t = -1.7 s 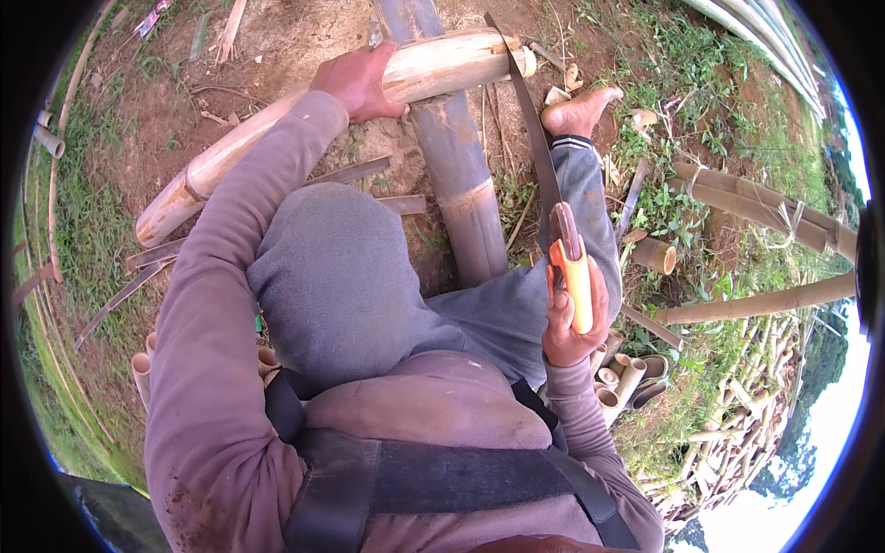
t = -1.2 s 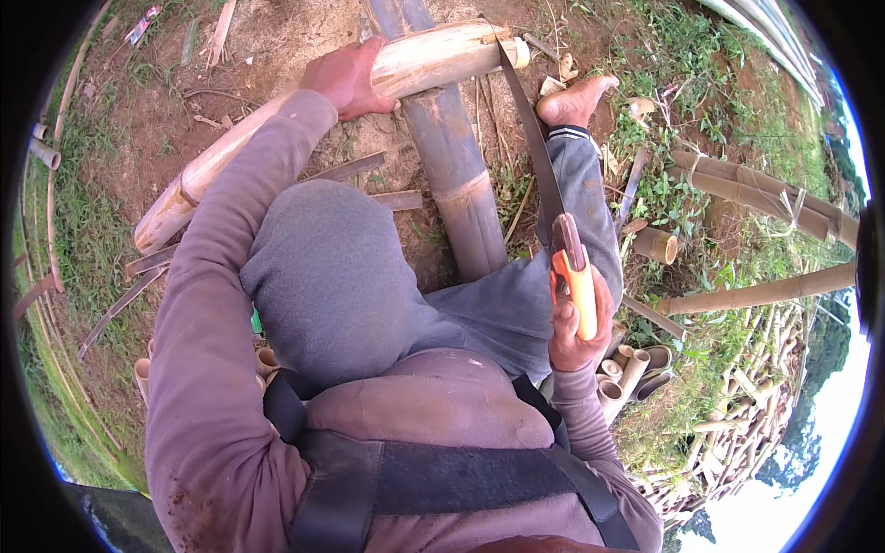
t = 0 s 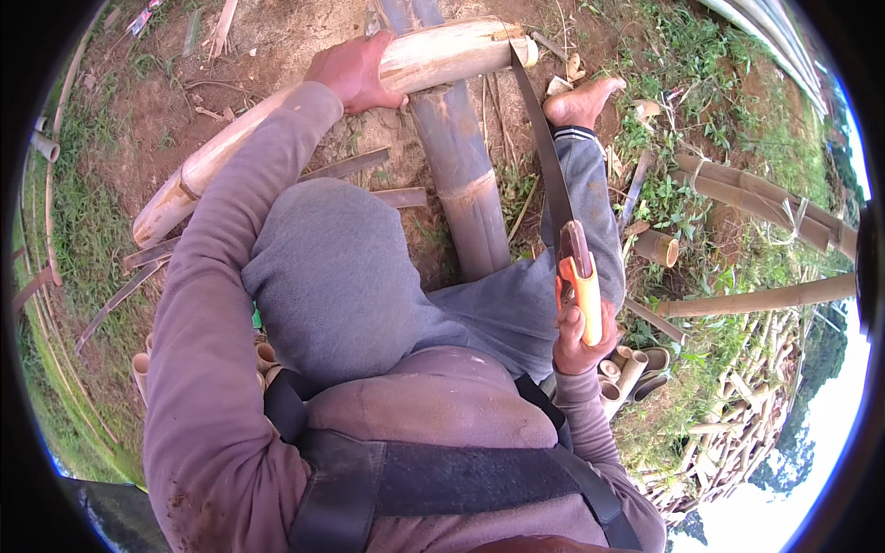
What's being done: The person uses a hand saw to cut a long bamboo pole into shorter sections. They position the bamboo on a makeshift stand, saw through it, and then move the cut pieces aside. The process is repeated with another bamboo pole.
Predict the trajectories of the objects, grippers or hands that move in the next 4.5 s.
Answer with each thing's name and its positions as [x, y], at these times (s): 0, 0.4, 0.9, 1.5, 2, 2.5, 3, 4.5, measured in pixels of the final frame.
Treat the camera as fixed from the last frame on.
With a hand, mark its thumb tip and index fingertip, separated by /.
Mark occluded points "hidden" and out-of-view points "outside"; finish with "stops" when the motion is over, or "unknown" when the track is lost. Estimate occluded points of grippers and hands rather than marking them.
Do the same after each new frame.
hand saw with orange handle: [559, 200] [533, 97] [517, 40] [522, 56] [520, 35] [533, 84] [546, 163] [529, 62]
right hand: [566, 279]/[573, 270] [550, 175]/[554, 172] [539, 110]/[547, 114] [541, 129]/[548, 130] [538, 103]/[546, 107] [545, 152]/[555, 154] [557, 241]/[564, 232] [543, 140]/[552, 138]

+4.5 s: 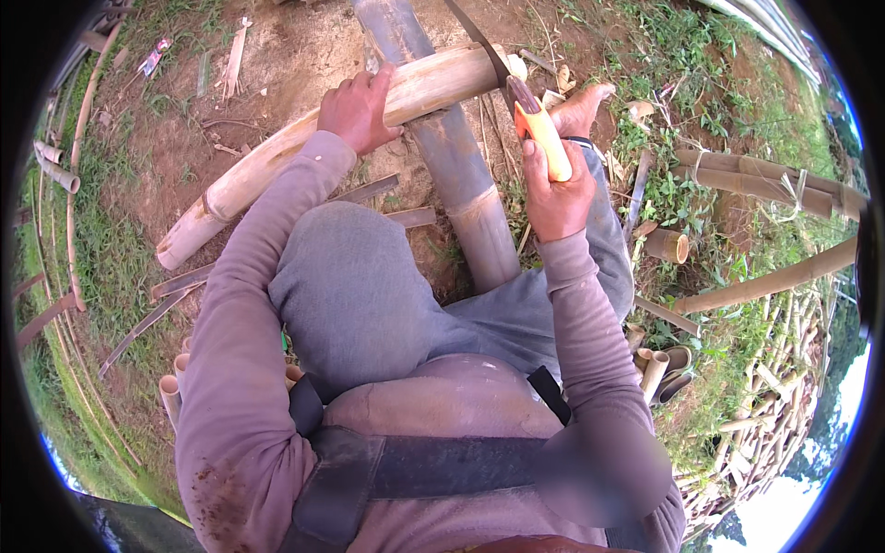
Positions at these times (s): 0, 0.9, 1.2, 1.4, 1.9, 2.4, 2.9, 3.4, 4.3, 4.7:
hand saw with orange handle: [507, 80] [545, 151] [542, 153] [524, 110] [523, 111] [541, 162] [550, 190] [511, 81] [546, 172] [507, 72]
right hand: [530, 151]/[539, 147] [565, 232]/[572, 224] [564, 226]/[569, 218] [553, 186]/[556, 181] [549, 184]/[553, 179] [563, 234]/[564, 226] [568, 263]/[571, 252] [539, 145]/[562, 118] [569, 252]/[587, 219] [534, 145]/[552, 116]

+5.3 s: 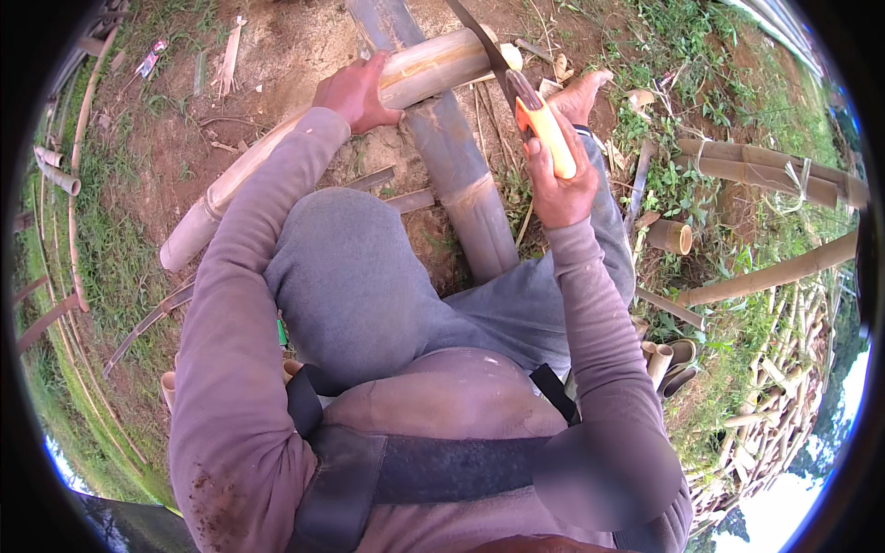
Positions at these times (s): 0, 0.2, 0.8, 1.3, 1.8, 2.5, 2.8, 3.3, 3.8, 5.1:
hand saw with orange handle: [506, 77] [546, 185] [548, 191] [544, 183] [535, 147] [542, 188] [504, 85] [515, 88] [520, 82] [530, 144]
pale tan bamboo section: [310, 120] [307, 127] [308, 125] [311, 122] [312, 118] [334, 112] [340, 106] [334, 105] [329, 111] [321, 113]
left hand: [394, 116]/[382, 58] [392, 116]/[378, 57] [392, 118]/[380, 59] [391, 118]/[378, 59] [391, 118]/[379, 59] [388, 119]/[379, 64] [389, 116]/[375, 58] [386, 113]/[379, 51] [401, 115]/[387, 58] [465, 71]/[431, 37]
right hand: [535, 152]/[553, 121] [567, 277]/[588, 242] [567, 272]/[585, 238] [564, 256]/[582, 226] [556, 214]/[572, 182] [552, 247]/[573, 216] [519, 149]/[541, 119] [533, 160]/[558, 129] [546, 151]/[569, 122] [543, 217]/[572, 185]

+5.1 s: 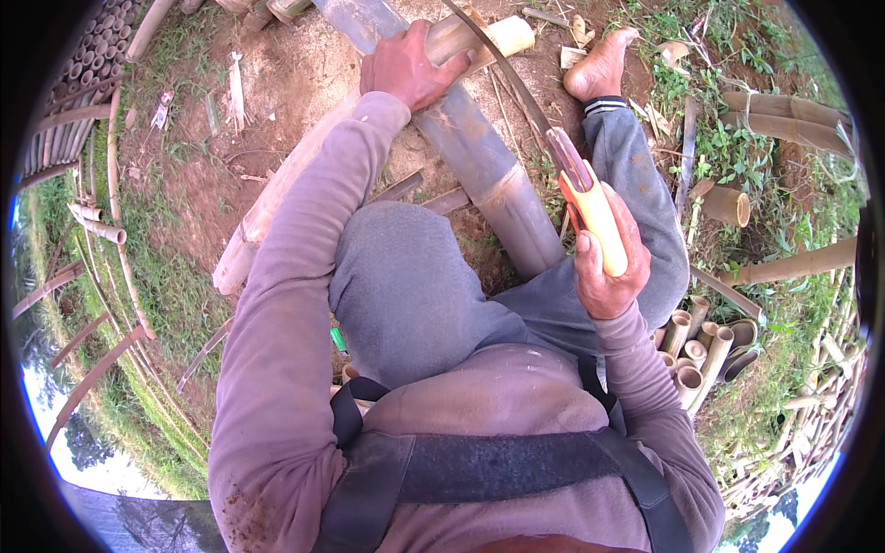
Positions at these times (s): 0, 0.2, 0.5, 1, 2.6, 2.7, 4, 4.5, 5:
hand saw with orange handle: [549, 134] [535, 100] [570, 136] [541, 95] [546, 79] [538, 89] stops
pale tan bamboo section: [329, 135] [339, 125] [337, 126] [338, 124] [344, 146] [340, 150] [348, 92] hidden hidden
left hand: [467, 60]/[424, 30] [469, 51]/[423, 27] [467, 55]/[424, 32] [470, 51]/[424, 25] [388, 99]/[356, 54] [379, 133]/[345, 79] [319, 168]/[290, 122] unknown
right hand: [572, 219]/[600, 178] [563, 197]/[592, 157] [594, 216]/[616, 175] [584, 182]/[602, 145] [525, 119]/[539, 90] [510, 60]/[518, 33] [739, 423]/[738, 414] [329, 339]/[480, 187] unknown

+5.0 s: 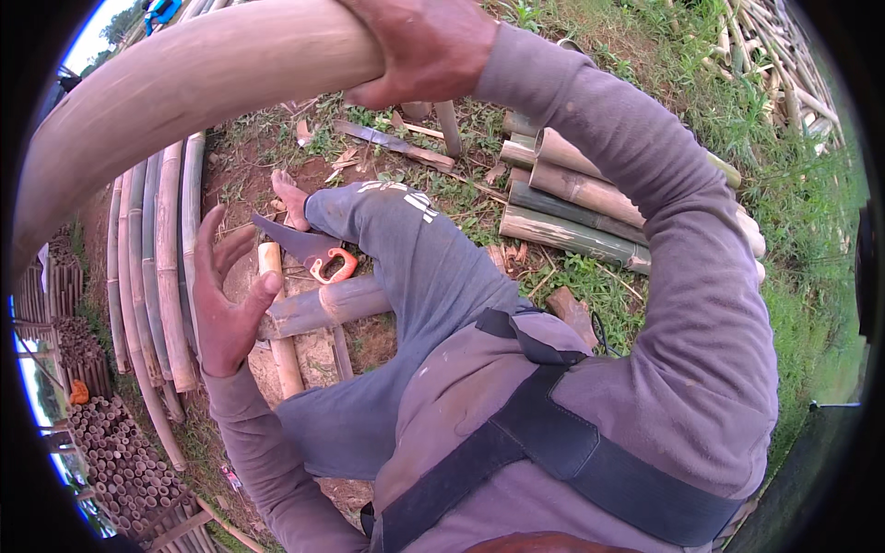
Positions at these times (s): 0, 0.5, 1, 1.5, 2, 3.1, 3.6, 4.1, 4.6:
pale tan bamboo section: [187, 80] [597, 63] [624, 127] [537, 113] [537, 113] [537, 113] [537, 113] hidden hidden
long pale green bamboo pole: [192, 173] [192, 173] [192, 173] [192, 173] [192, 173] [192, 173] [192, 173] [192, 173] [157, 262]
left hand: [267, 279]/[212, 218] [233, 374]/[214, 358] [237, 358]/[215, 334] [170, 505]/[116, 490] unknown
right hand: [357, 89]/[322, 4] [673, 137]/[676, 91] [645, 139]/[654, 122] [421, 26]/outside [104, 296]/[45, 281] unknown

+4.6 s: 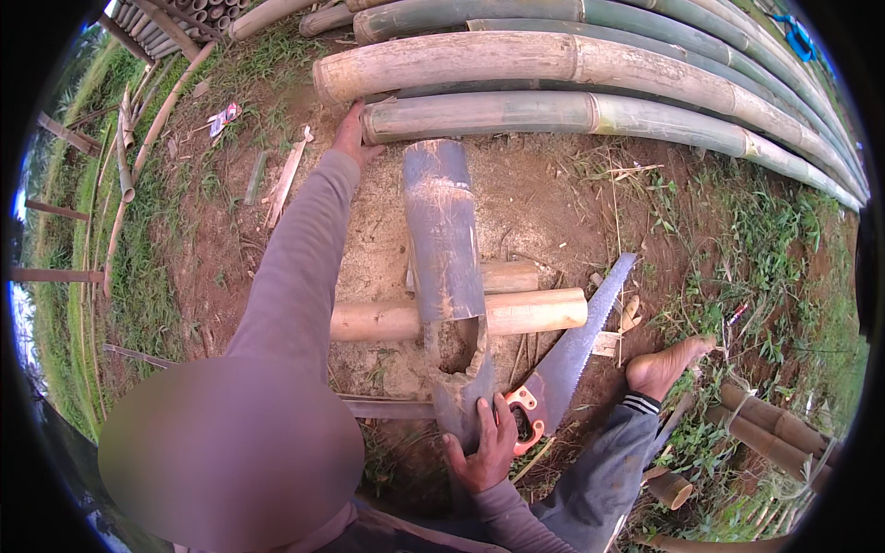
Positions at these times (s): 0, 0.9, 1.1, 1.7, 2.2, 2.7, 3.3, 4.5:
long pale green bamboo pole: [657, 120] [664, 129] [670, 137] [628, 141] [649, 263] [610, 348] [610, 348] [687, 445]
left hand: [358, 99]/[372, 110] [360, 109]/[373, 112] [350, 112]/[370, 113] [318, 84]/[342, 86] [292, 166]/[345, 168] [311, 257]/[353, 248] [315, 217]/[332, 202] [362, 272]/[345, 228]
right hand: [448, 439]/[482, 402] [450, 443]/[484, 407] [450, 440]/[483, 406] [450, 441]/[492, 404] [460, 427]/[497, 398] [477, 441]/[504, 416] [479, 447]/[510, 421] [507, 409]/[520, 397]

